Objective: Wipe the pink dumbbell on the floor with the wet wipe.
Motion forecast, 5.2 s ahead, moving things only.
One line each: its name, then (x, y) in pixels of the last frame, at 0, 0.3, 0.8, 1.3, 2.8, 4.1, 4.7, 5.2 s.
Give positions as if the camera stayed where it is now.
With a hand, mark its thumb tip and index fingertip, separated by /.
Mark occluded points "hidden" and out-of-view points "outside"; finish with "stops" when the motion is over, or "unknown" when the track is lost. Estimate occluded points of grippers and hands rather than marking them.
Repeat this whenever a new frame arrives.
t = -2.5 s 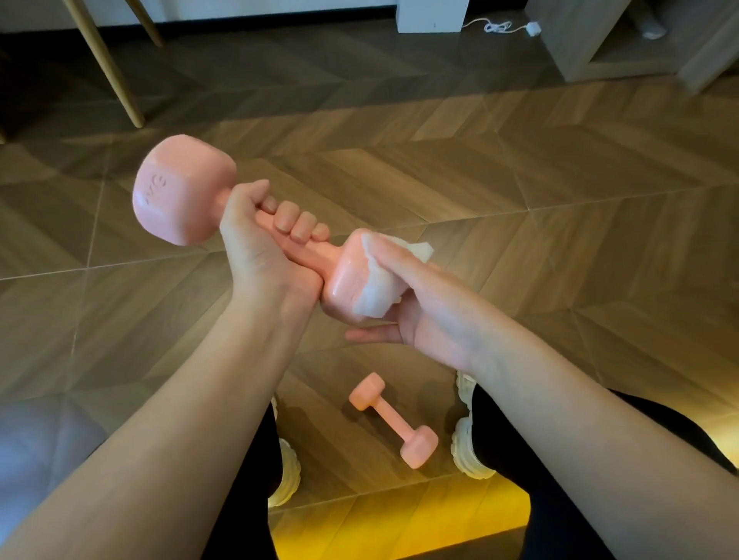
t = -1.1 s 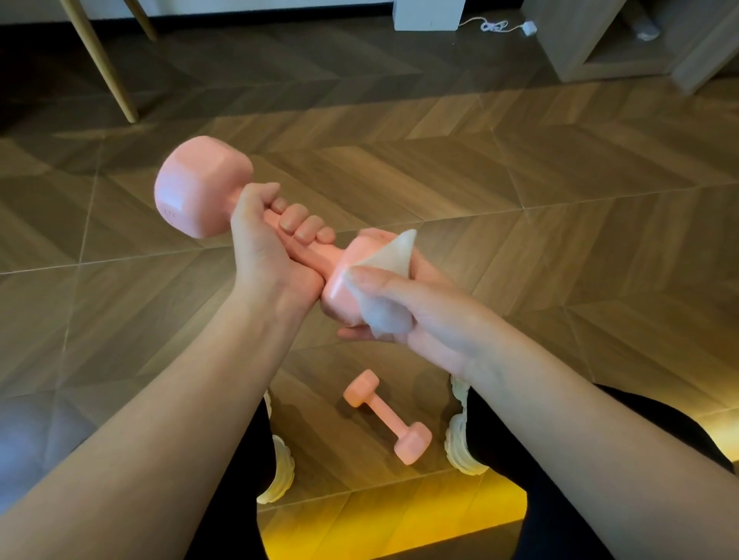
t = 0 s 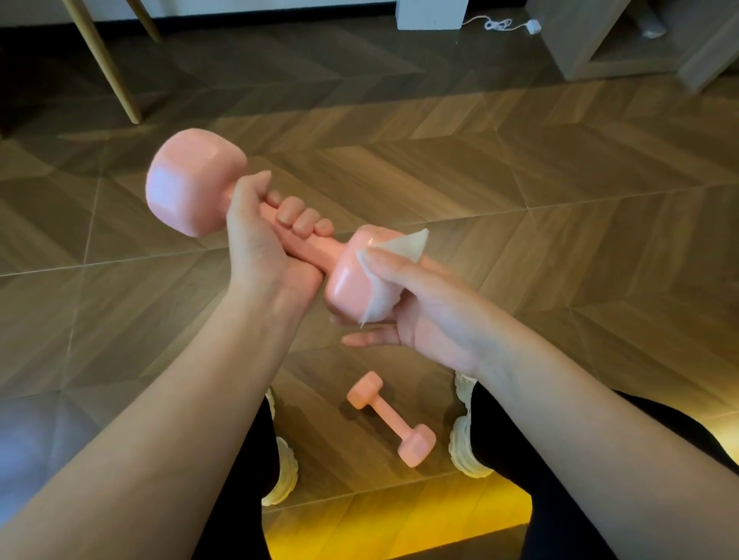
pink dumbbell: (286, 231) (296, 226) (297, 230) (290, 232) (293, 242) (308, 236) (290, 235) (294, 234)
white wet wipe: (387, 272) (402, 273) (392, 284) (378, 282) (377, 286) (389, 276) (386, 276) (406, 289)
left hand: (277, 174)/(274, 205) (296, 177)/(286, 203) (294, 178)/(284, 206) (283, 180)/(276, 208) (284, 183)/(278, 211) (302, 180)/(300, 210) (287, 188)/(279, 211) (294, 191)/(283, 212)
right hand: (353, 257)/(344, 247) (372, 236)/(349, 250) (357, 272)/(357, 244) (337, 284)/(363, 224) (341, 272)/(362, 224) (356, 253)/(374, 228) (364, 252)/(349, 256) (367, 269)/(348, 280)

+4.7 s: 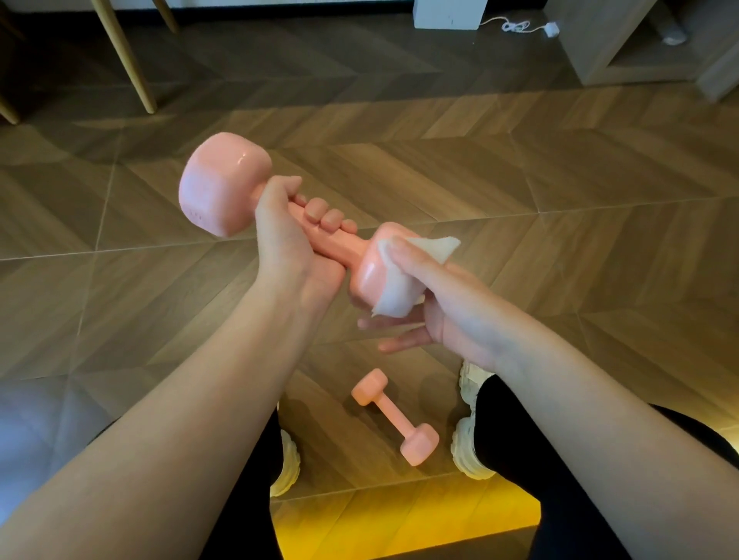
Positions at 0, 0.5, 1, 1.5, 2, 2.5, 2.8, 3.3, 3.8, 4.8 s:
pink dumbbell: (309, 229) (314, 228) (318, 232) (324, 221) (311, 225) (316, 222) (329, 227) (314, 231) (318, 238) (345, 230)
white wet wipe: (404, 272) (424, 286) (402, 283) (407, 273) (406, 270) (428, 269) (429, 261) (395, 267) (396, 292) (401, 296)
left hand: (308, 181)/(300, 203) (316, 185)/(304, 205) (321, 190)/(310, 210) (329, 178)/(319, 201) (311, 176)/(298, 202) (322, 173)/(307, 197) (347, 180)/(327, 202) (329, 185)/(308, 206) (338, 197)/(317, 213) (372, 181)/(361, 202)
right hand: (384, 248)/(367, 251) (387, 265)/(365, 276) (370, 258)/(364, 263) (382, 238)/(372, 248) (388, 229)/(378, 229) (408, 228)/(381, 230) (401, 231)/(443, 205) (418, 275)/(378, 257) (377, 340)/(369, 278) (373, 325)/(389, 283)

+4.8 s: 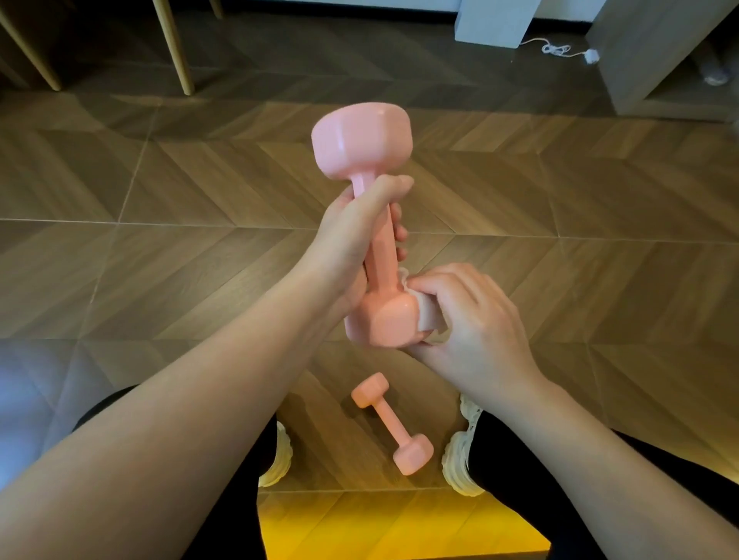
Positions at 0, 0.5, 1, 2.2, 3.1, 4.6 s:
white wet wipe: (423, 304) (415, 300) (428, 288) (429, 293) (407, 292) (425, 303)
left hand: (411, 186)/(395, 206) (392, 181)/(380, 207) (399, 163)/(392, 195) (417, 187)/(404, 192) (350, 136)/(385, 203) (349, 120)/(421, 193)
right hand: (391, 329)/(412, 290) (372, 350)/(381, 297) (391, 333)/(402, 281) (395, 330)/(411, 280) (360, 348)/(378, 288) (382, 339)/(413, 299)

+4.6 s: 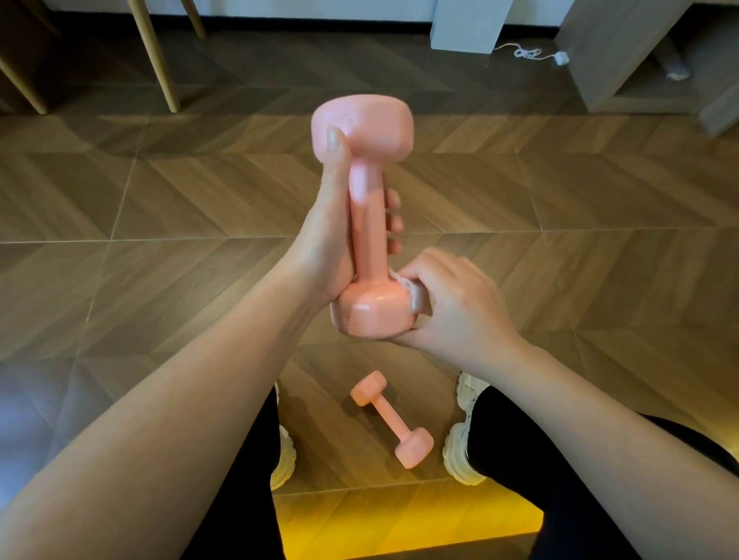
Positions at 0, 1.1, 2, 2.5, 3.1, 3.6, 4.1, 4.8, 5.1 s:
white wet wipe: (413, 292) (402, 293) (399, 288) (399, 284) (400, 285) (395, 272) stops
left hand: (333, 128)/(403, 190) (313, 131)/(388, 195) (336, 141)/(382, 196) (348, 144)/(382, 196) (343, 143)/(383, 195) (340, 144)/(389, 198) (321, 138)/(388, 188) (323, 133)/(385, 193) (338, 136)/(394, 196)
right hand: (375, 328)/(402, 289) (369, 330)/(388, 288) (371, 327)/(393, 282) (369, 322)/(393, 280) (366, 333)/(394, 290) (364, 342)/(379, 293) (365, 339)/(381, 263) (359, 342)/(392, 293) (358, 339)/(393, 291)

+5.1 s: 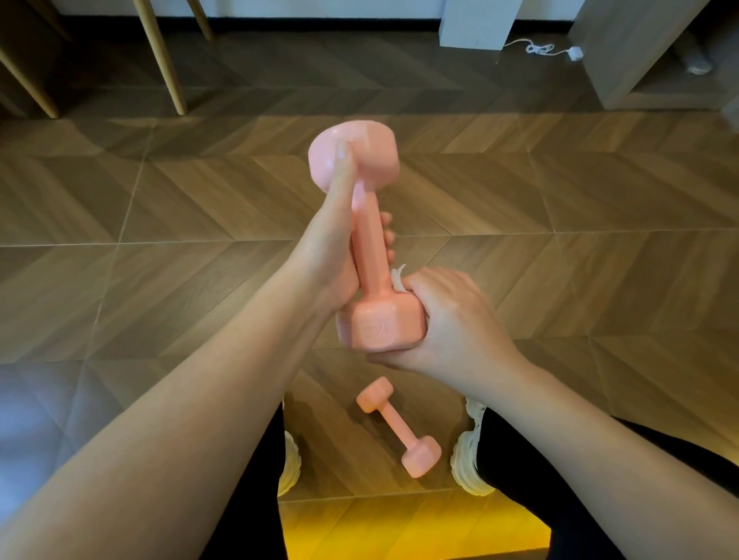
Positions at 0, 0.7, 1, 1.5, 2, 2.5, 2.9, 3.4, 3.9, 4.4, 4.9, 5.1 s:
pink dumbbell: (369, 240) (369, 247) (370, 276) (390, 300) (435, 279) (415, 254) (434, 272) (434, 266) (467, 238) (485, 221) (488, 223) (487, 215)
white wet wipe: (400, 279) (397, 291) (435, 282) (426, 289) (454, 272) (453, 247) (440, 254) (441, 252) (483, 222) (505, 211) (505, 213) (499, 209)
left hand: (340, 142)/(399, 204) (339, 154)/(400, 205) (386, 224)/(396, 244) (398, 276)/(420, 271) (441, 295)/(412, 270) (417, 268)/(403, 283) (434, 283)/(410, 297) (430, 281)/(403, 292) (422, 233)/(428, 273) (460, 278)/(412, 202) (451, 298)/(436, 208) (456, 282)/(424, 211)
right hand: (361, 354)/(398, 304) (396, 345)/(397, 326) (438, 277)/(451, 306) (422, 271)/(418, 275) (447, 245)/(460, 296) (443, 254)/(431, 240) (447, 229)/(433, 254) (446, 231)/(427, 241) (493, 200)/(474, 216) (520, 191)/(506, 209) (526, 189)/(496, 193) (510, 195)/(480, 208)

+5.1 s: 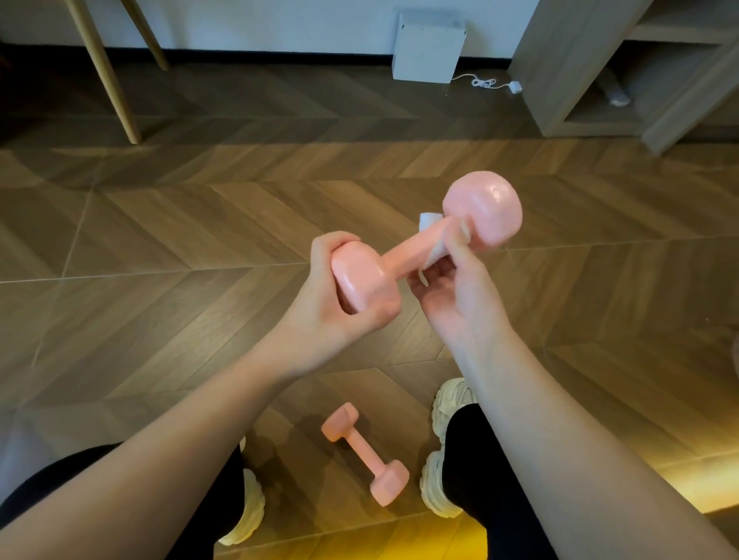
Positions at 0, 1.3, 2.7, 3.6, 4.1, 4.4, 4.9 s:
pink dumbbell: (421, 245) (403, 241) (409, 249) (402, 250) (412, 258) (402, 257) (402, 262)
white wet wipe: (434, 238) (410, 234) (402, 255) (398, 253) (434, 244) (403, 256) (418, 254)
left hand: (395, 309)/(361, 243) (368, 280)/(357, 267) (386, 316)/(351, 238) (364, 260)/(353, 258) (385, 290)/(357, 264) (371, 292)/(343, 256) (382, 310)/(347, 259)
right hand: (443, 225)/(417, 237) (422, 226)/(394, 229) (381, 256)/(373, 257) (377, 261)/(366, 264) (413, 247)/(402, 250) (380, 263)/(375, 265) (410, 247)/(394, 254)

